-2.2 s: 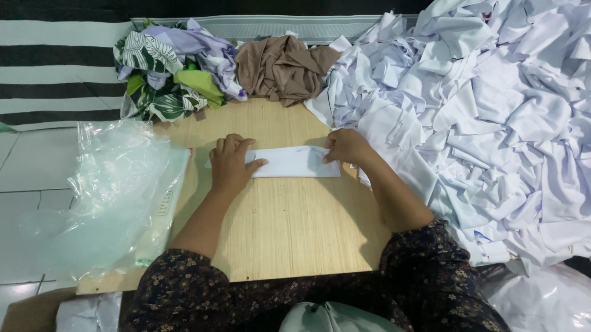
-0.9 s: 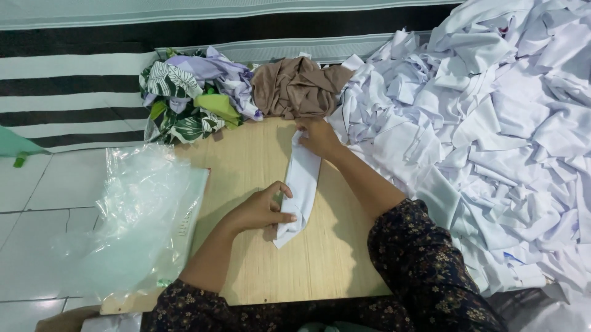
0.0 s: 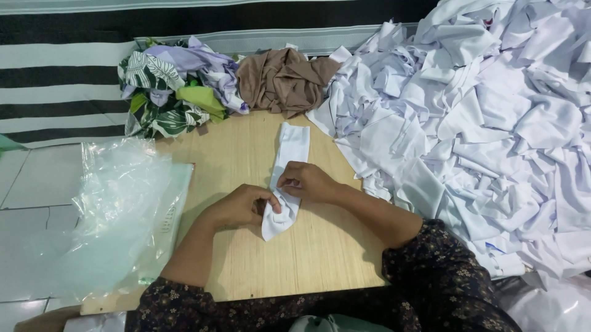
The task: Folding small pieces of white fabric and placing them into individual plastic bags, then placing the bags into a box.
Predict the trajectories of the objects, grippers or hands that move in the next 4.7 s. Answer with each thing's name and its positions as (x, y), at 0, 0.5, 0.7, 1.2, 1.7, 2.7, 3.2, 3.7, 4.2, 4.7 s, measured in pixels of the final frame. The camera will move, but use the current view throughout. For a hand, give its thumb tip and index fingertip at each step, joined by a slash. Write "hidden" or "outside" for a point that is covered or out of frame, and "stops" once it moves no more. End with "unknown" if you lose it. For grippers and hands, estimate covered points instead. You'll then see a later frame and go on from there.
folded white fabric strip: (288, 180) (292, 167) (293, 168) (292, 168) (290, 168) (292, 158) (292, 153) stops
left hand: (265, 225)/(273, 215) (284, 188)/(279, 188) (281, 188)/(278, 183) (278, 186)/(277, 170) (272, 186)/(274, 174) (272, 188)/(268, 184) (280, 179)/(278, 169) (271, 172)/(268, 158) (272, 171)/(271, 165) (270, 182)/(274, 171)
right hand: (286, 189)/(282, 185) (289, 181)/(285, 177) (287, 177)/(282, 170) (294, 179)/(287, 161) (296, 178)/(287, 160) (284, 202)/(293, 172) (297, 179)/(298, 174) (299, 169)/(303, 168) (297, 173)/(294, 166) (291, 184)/(291, 169)

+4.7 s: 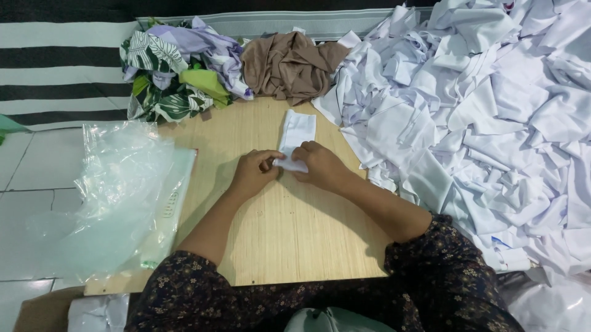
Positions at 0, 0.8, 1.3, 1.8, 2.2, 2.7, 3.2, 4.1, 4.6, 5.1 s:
folded white fabric strip: (295, 140) (293, 154) (292, 152) (290, 151) (292, 146) (294, 139) (291, 137) (289, 137) (284, 141) (287, 146)
left hand: (275, 170)/(280, 159) (281, 171)/(277, 167) (282, 165)/(274, 170) (275, 165)/(272, 172) (286, 167)/(280, 144) (277, 137)/(275, 133) (275, 138)/(269, 131) (281, 147)/(283, 140) (270, 196)/(272, 182) (74, 227)/(76, 218)
right hand: (297, 173)/(297, 157) (306, 164)/(304, 159) (306, 160)/(305, 150) (300, 175)/(294, 154) (304, 153)/(298, 139) (306, 135)/(307, 123) (305, 134)/(304, 126) (296, 148)/(295, 139) (275, 156)/(273, 146) (107, 214)/(91, 204)

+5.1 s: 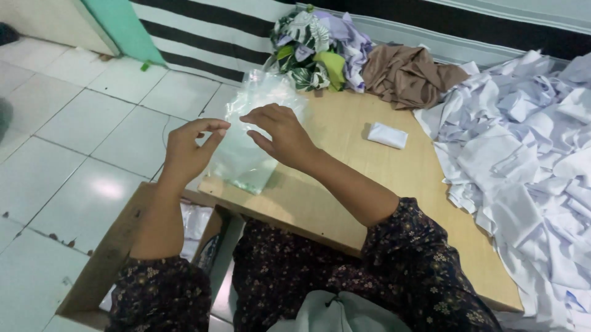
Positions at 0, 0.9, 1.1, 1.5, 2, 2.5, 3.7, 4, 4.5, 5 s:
clear plastic bag: hidden (238, 139) (235, 137) (246, 130) (286, 95) (415, 102) (334, 131) stops
left hand: (223, 133)/(226, 127) (221, 134)/(219, 138) (230, 127)/(217, 131) (238, 145)/(229, 139) (232, 147)/(227, 134) (409, 149)/(393, 80) (383, 143)/(362, 141) (373, 159)/(358, 154) (367, 151)/(358, 153) (366, 148)/(361, 149)
right hand: (249, 132)/(243, 120) (235, 151)/(233, 140) (238, 168)/(231, 129) (245, 143)/(248, 141) (332, 68)/(314, 76) (470, 86)/(448, 86) (373, 156)/(373, 159) (405, 135)/(404, 134) (388, 136)/(397, 135) (400, 136)/(405, 132)

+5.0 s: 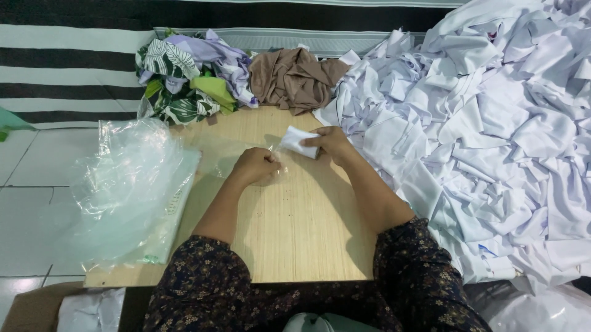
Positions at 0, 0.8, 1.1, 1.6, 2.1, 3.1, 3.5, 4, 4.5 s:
folded white fabric strip: (300, 142) (301, 154) (305, 164) (269, 160) (295, 134) (273, 146) (264, 145) (258, 141) (260, 132)
clear plastic bag: (238, 157) (241, 148) (250, 153) (249, 149) (274, 130) (263, 132) (257, 133) (255, 131) (271, 115)
left hand: (276, 166)/(273, 168) (281, 150)/(281, 150) (295, 155)/(293, 156) (310, 157)/(307, 156) (275, 138)/(252, 149) (273, 134)/(274, 140) (270, 137)/(276, 144) (258, 130)/(272, 136) (239, 124)/(257, 131)
right hand: (305, 144)/(309, 137) (302, 156)/(306, 145) (299, 164)/(301, 154) (295, 156)/(293, 159) (308, 135)/(305, 126) (288, 143)/(290, 135) (290, 145)/(284, 135) (274, 141)/(304, 111) (316, 117)/(315, 109)

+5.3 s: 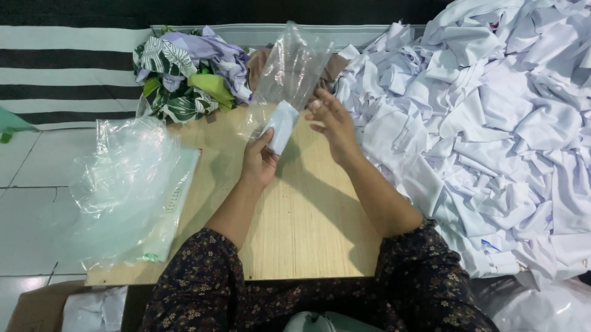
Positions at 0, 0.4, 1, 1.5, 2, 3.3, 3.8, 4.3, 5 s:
folded white fabric strip: (280, 126) (295, 120) (312, 98) (312, 95) (317, 103) (326, 113) stops
clear plastic bag: (288, 90) (301, 85) (309, 67) (309, 71) (312, 80) (323, 88) stops
curved white fabric piece with blue edge: hidden hidden hidden hidden hidden (536, 125) (563, 107) (518, 113) (417, 122)
left hand: (268, 128)/(265, 131) (283, 125)/(275, 125) (314, 126)/(314, 104) (316, 132)/(312, 109) (314, 134)/(315, 111) (520, 138)/(534, 122) (515, 110)/(527, 99) (498, 61)/(497, 71) (395, 64)/(392, 83)
right hand: (314, 103)/(319, 93) (298, 121)/(301, 118) (315, 99)/(319, 95) (317, 109)/(317, 105) (324, 122)/(322, 111) (545, 130)/(544, 128) outside (552, 134)/(590, 107) (533, 102)/(521, 105)

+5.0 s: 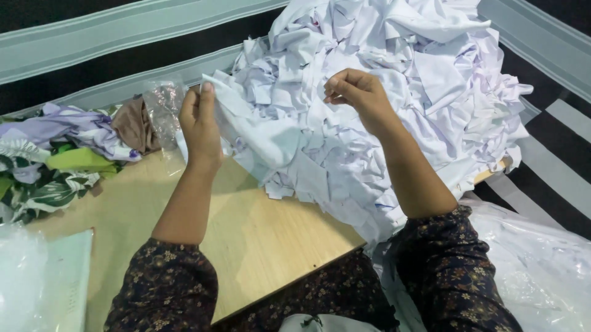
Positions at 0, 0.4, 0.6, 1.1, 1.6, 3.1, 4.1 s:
curved white fabric piece with blue edge: (254, 124) (220, 198) (207, 216) (210, 214) (202, 208) (205, 219) (184, 221)
left hand: (207, 83)/(217, 99) (199, 158)/(193, 173) (146, 173)/(151, 191) (157, 207)/(162, 218) (152, 209)/(139, 195) (171, 236)/(170, 231) (304, 156)/(306, 151)
right hand: (331, 81)/(327, 86) (220, 199)/(213, 169) (225, 202)/(218, 200) (236, 185)/(237, 178) (240, 175)/(234, 165) (250, 183)/(252, 180) (334, 135)/(336, 126)

